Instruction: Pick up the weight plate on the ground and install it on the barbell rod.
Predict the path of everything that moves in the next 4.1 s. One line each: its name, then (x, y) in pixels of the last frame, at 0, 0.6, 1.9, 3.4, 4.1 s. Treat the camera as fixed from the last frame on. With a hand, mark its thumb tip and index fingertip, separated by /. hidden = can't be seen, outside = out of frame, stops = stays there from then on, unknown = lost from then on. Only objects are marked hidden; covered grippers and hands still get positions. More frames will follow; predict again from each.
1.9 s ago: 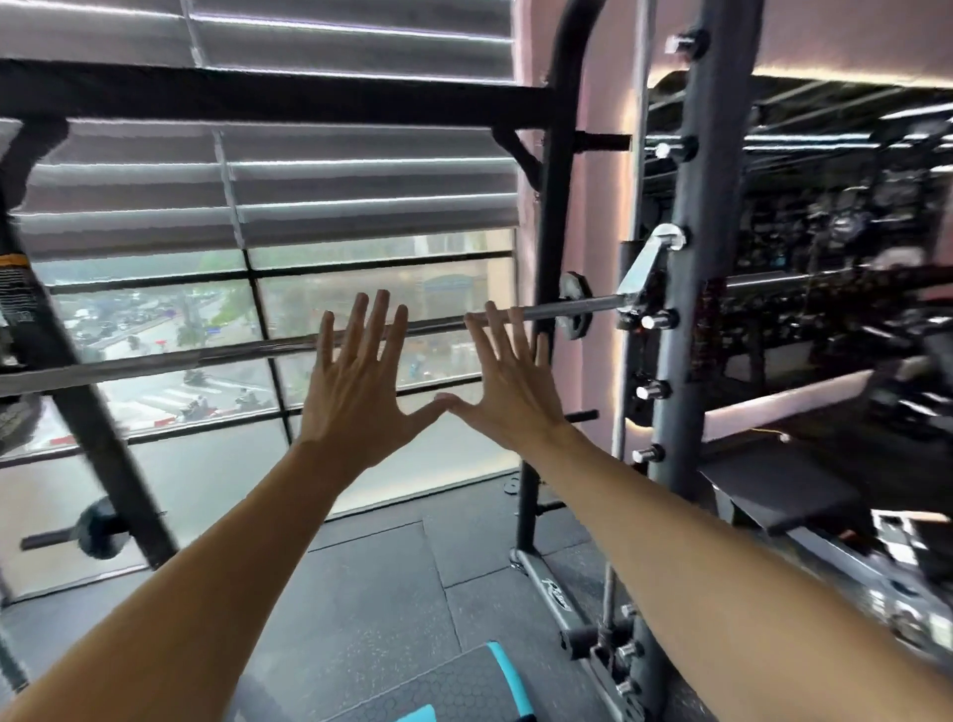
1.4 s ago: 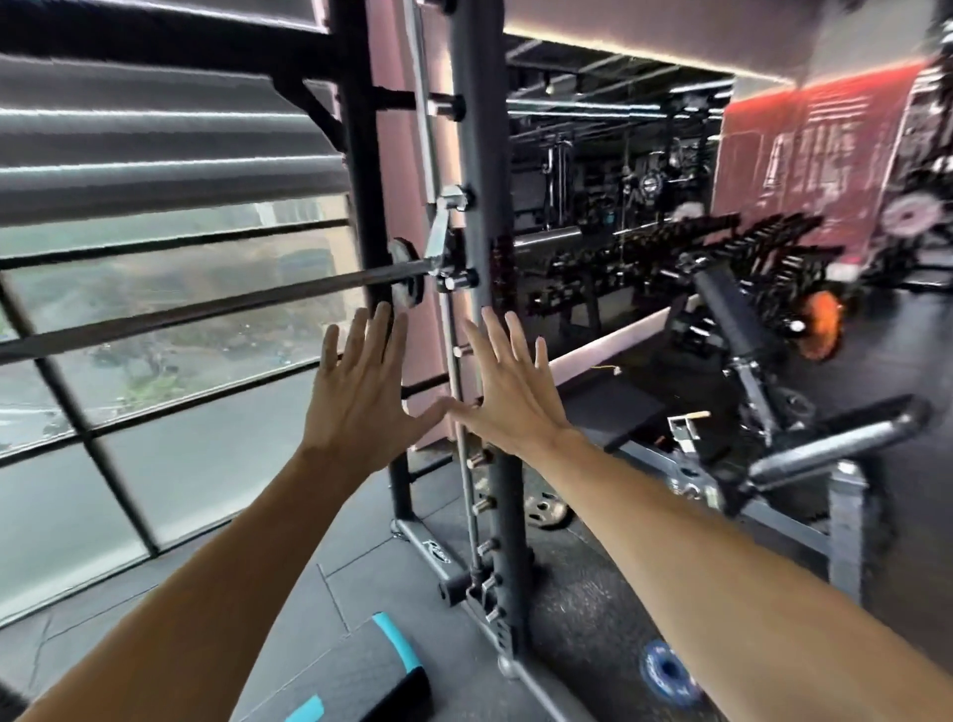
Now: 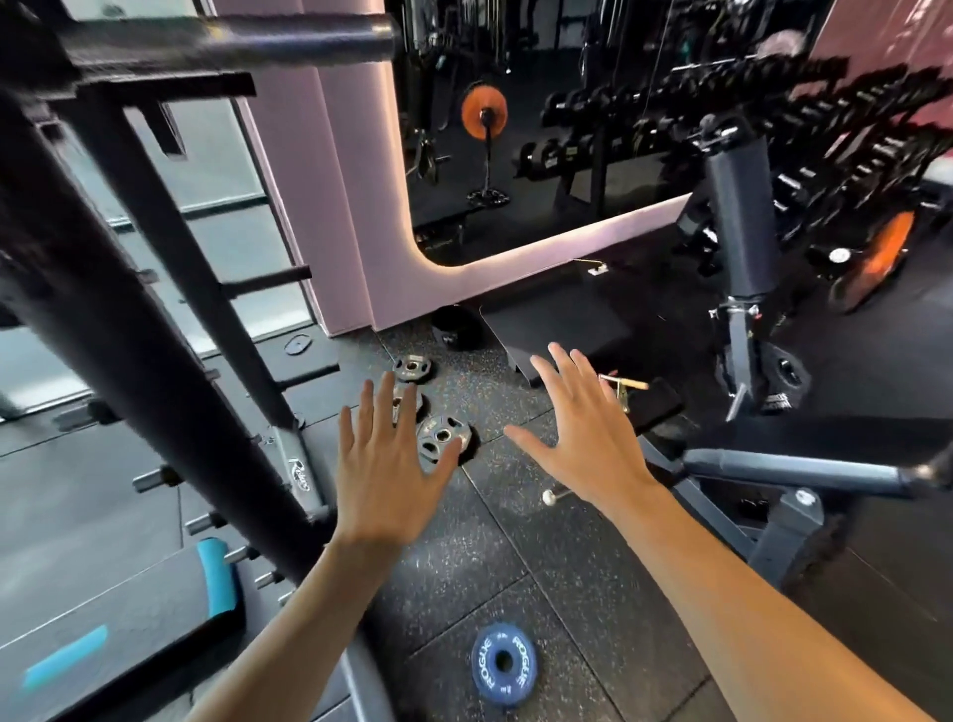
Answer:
black 5 kg weight plate: (444, 439) (444, 439) (444, 439) (446, 415) (452, 255)
left hand: (457, 432)/(407, 378) (505, 293)/(470, 263) (441, 346)/(428, 347) (423, 425)/(420, 423) (424, 245)/(417, 230)
right hand: (511, 421)/(542, 355) (510, 281)/(519, 249) (464, 328)/(465, 324) (458, 400)/(460, 398) (469, 251)/(472, 257)

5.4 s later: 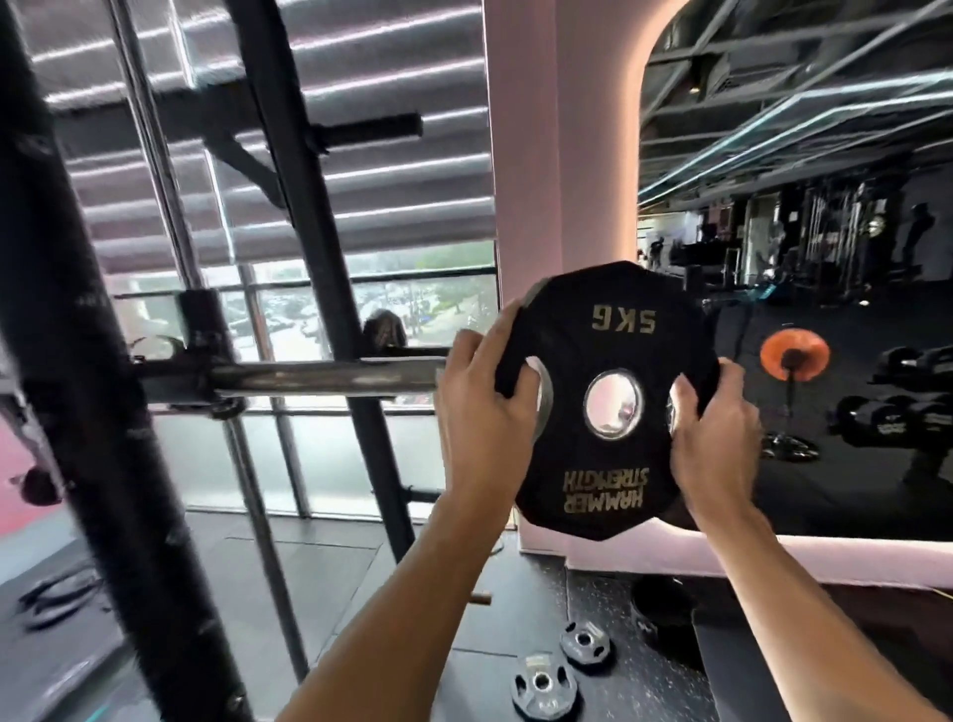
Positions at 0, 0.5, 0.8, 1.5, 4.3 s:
black 5 kg weight plate: (612, 403) (512, 376) (514, 376) (463, 372) (231, 373)
left hand: (531, 357)/(520, 295) (437, 351)/(425, 300) (447, 350)/(435, 299) (401, 364)/(380, 315) (183, 355)/(164, 315)
right hand: (689, 375)/(707, 363) (569, 351)/(585, 349) (552, 357)/(562, 359) (485, 349)/(487, 339) (294, 353)/(300, 331)

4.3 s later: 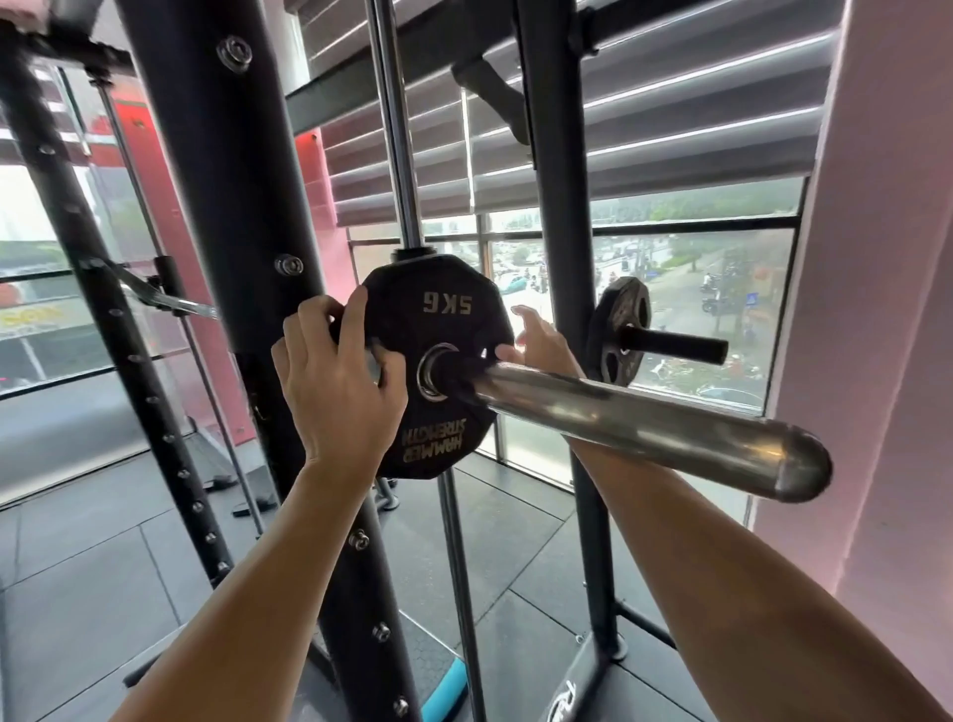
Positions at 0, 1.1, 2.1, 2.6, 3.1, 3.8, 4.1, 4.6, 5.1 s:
black 5 kg weight plate: outside outside outside outside outside outside (864, 623) (946, 461) outside
left hand: (378, 341)/(362, 286) outside (857, 603)/(814, 574) outside/(727, 711) outside (746, 696)/(741, 687) (816, 580)/(803, 562) (941, 410)/(952, 384) outside
right hand: (512, 339)/(524, 309) outside (925, 629)/(938, 619) outside/(818, 720) outside outside (914, 650)/(925, 647) outside outside

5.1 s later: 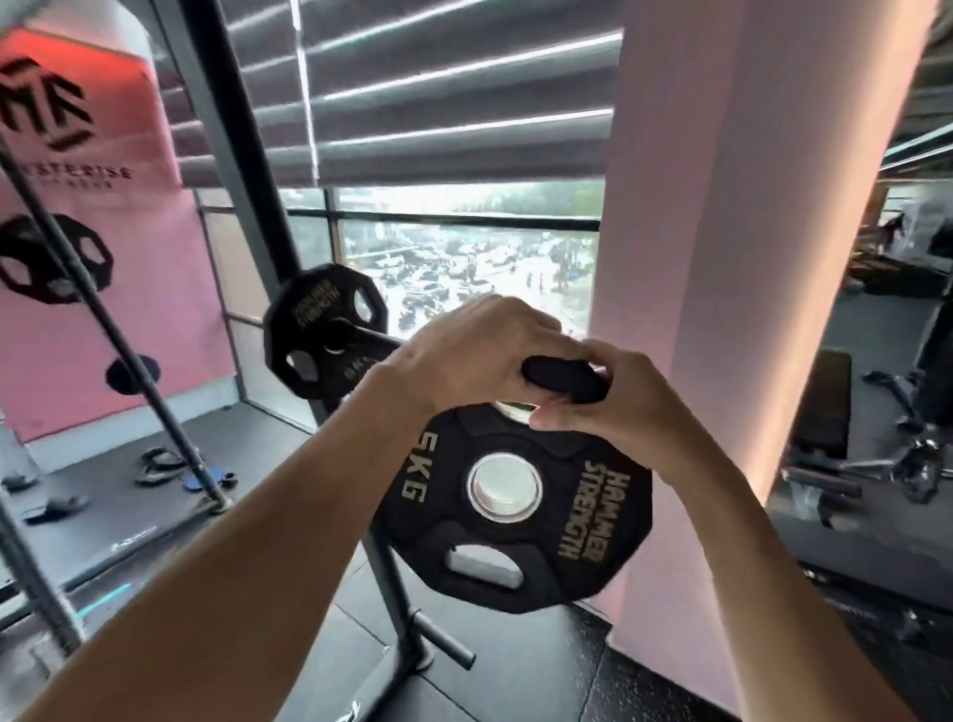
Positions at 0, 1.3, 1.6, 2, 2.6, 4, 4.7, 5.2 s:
black 5 kg weight plate: (506, 487) outside outside outside outside outside outside outside
right hand: (529, 425)/(538, 371) outside outside outside outside outside (516, 343)/(547, 273) (665, 526)/(683, 494)

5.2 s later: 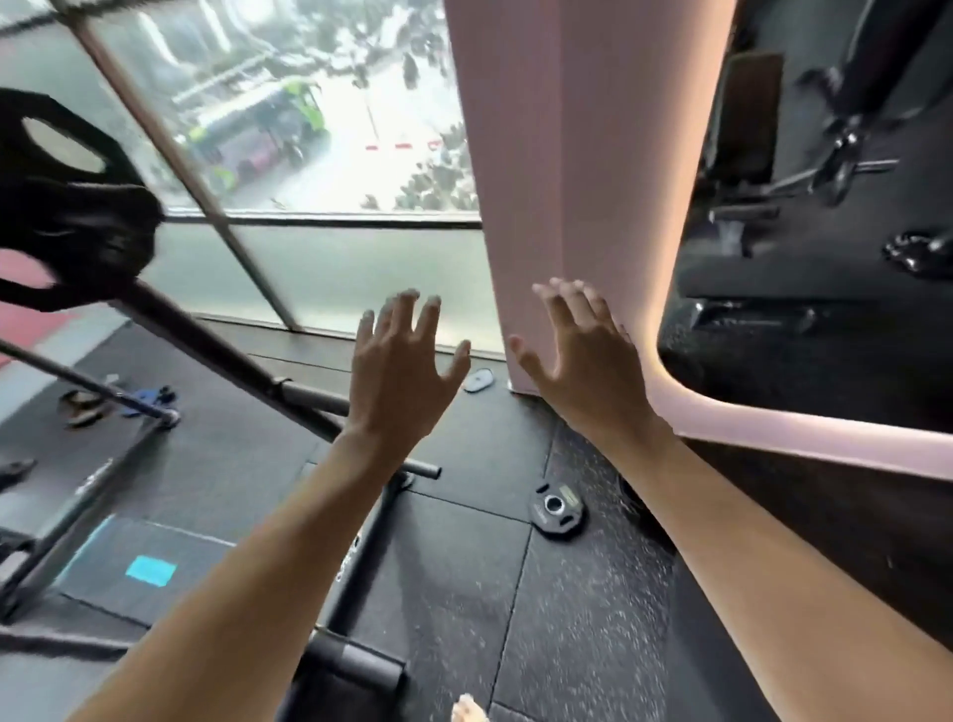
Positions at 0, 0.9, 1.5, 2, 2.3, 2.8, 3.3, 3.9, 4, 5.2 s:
black 2.5 kg weight plate: (555, 508) (555, 508) (555, 506) (552, 499) (550, 452) (509, 274) (198, 233) hidden hidden hidden
left hand: (463, 343)/(430, 307) (543, 468)/(536, 463) (537, 483)/(541, 480) (533, 479)/(533, 477) (531, 426)/(527, 426) (468, 242)/(461, 219) (184, 95)/outside unknown
right hand: (517, 336)/(540, 287) (575, 482)/(584, 474) (575, 519)/(592, 510) (578, 507)/(583, 497) (580, 460)/(588, 444) (556, 283)/(562, 250) (169, 145)/outside unknown

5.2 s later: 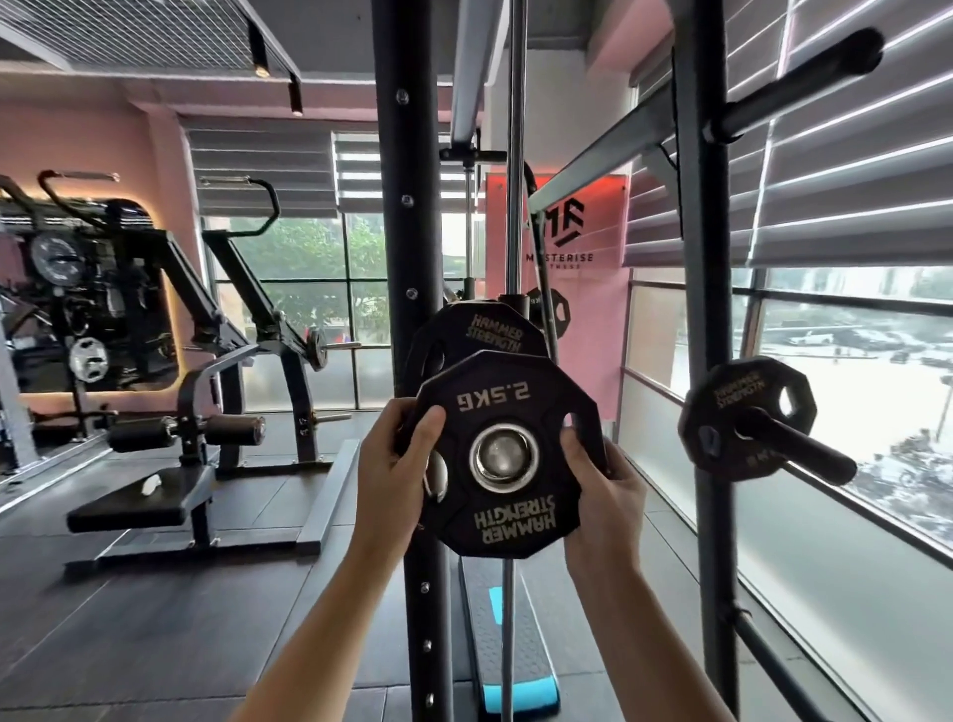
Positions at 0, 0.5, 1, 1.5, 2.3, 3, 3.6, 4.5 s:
black 2.5 kg weight plate: (503, 456) (489, 409) (477, 384) (472, 378) (469, 381) hidden hidden hidden
left hand: (438, 414)/(440, 433) (441, 379)/(434, 359) (440, 373)/(438, 352) (446, 411)/(438, 366) (313, 506)/(282, 479) (186, 508)/(172, 484) (205, 447)/(205, 430) (274, 357)/(283, 349)
right hand: (563, 432)/(563, 429) (539, 393)/(549, 390) (530, 383)/(544, 356) (494, 391)/(519, 346) (314, 537)/(329, 500) (191, 521)/(211, 491) (203, 450)/(226, 431) (277, 363)/(293, 356)

